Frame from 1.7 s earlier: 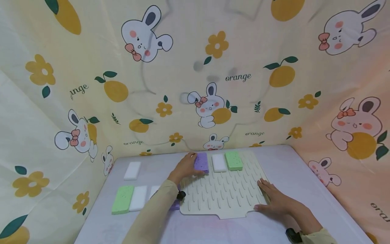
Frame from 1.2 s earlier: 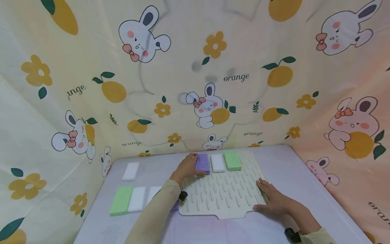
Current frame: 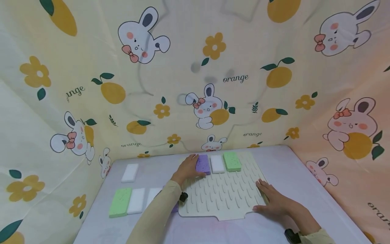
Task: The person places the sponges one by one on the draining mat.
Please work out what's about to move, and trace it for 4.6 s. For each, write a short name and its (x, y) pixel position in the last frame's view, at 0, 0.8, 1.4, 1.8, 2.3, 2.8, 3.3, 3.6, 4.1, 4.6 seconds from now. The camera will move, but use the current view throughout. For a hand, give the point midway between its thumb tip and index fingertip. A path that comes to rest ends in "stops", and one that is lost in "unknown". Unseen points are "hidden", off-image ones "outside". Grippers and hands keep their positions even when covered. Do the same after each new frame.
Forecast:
left hand: (205, 164) (197, 164) (185, 165) (176, 167) (164, 169) (153, 170) (143, 170) (139, 170) (135, 173) (133, 172)

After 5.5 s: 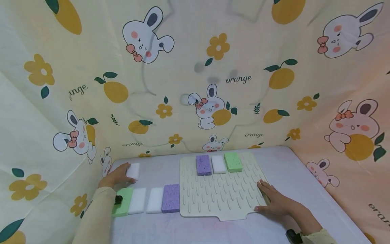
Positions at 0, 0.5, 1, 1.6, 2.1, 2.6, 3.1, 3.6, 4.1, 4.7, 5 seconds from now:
white sponge: (133, 171) (133, 171) (134, 171) (142, 165) (153, 163) (163, 164) (175, 165) (186, 165) stops
left hand: (137, 173) (137, 173) (138, 172) (146, 166) (156, 163) (167, 164) (179, 166) (189, 164) (192, 166) (192, 166) (188, 164)

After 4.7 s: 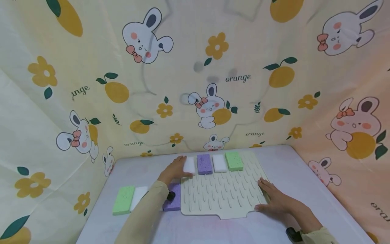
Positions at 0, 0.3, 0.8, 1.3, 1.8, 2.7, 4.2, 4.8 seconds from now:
green sponge: (124, 200) (124, 200) (124, 200) (124, 200) (124, 200) (124, 200) (114, 201) (124, 195)
left hand: (193, 165) (189, 163) (176, 167) (164, 173) (148, 182) (132, 193) (122, 198) (133, 192)

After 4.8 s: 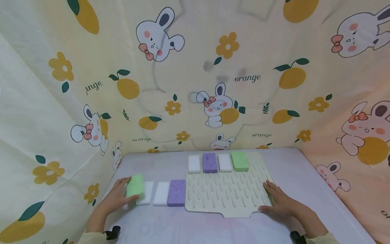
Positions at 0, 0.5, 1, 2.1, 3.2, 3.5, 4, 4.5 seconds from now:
green sponge: (136, 186) (151, 182) (166, 180) (199, 177) (226, 181) (233, 182) (247, 184) (252, 185)
left hand: (139, 186) (155, 182) (169, 180) (203, 177) (229, 180) (237, 182) (249, 183) (255, 185)

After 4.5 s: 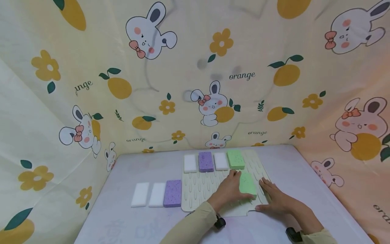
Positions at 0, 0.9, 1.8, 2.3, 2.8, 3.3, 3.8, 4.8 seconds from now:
left hand: (251, 184) (247, 184) (221, 187) (201, 185) (184, 184) (168, 185) (153, 190) (144, 194)

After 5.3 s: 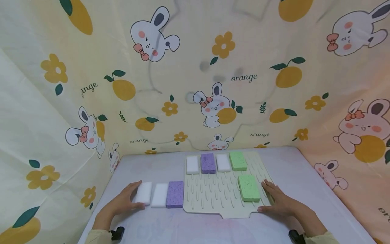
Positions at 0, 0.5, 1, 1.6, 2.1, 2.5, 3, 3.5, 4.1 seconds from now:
white sponge: (144, 193) (151, 187) (161, 184) (176, 183) (189, 182) (199, 183) (211, 185) (221, 188) (230, 190)
left hand: (148, 193) (154, 187) (164, 184) (179, 182) (192, 182) (202, 183) (214, 185) (225, 188) (233, 189)

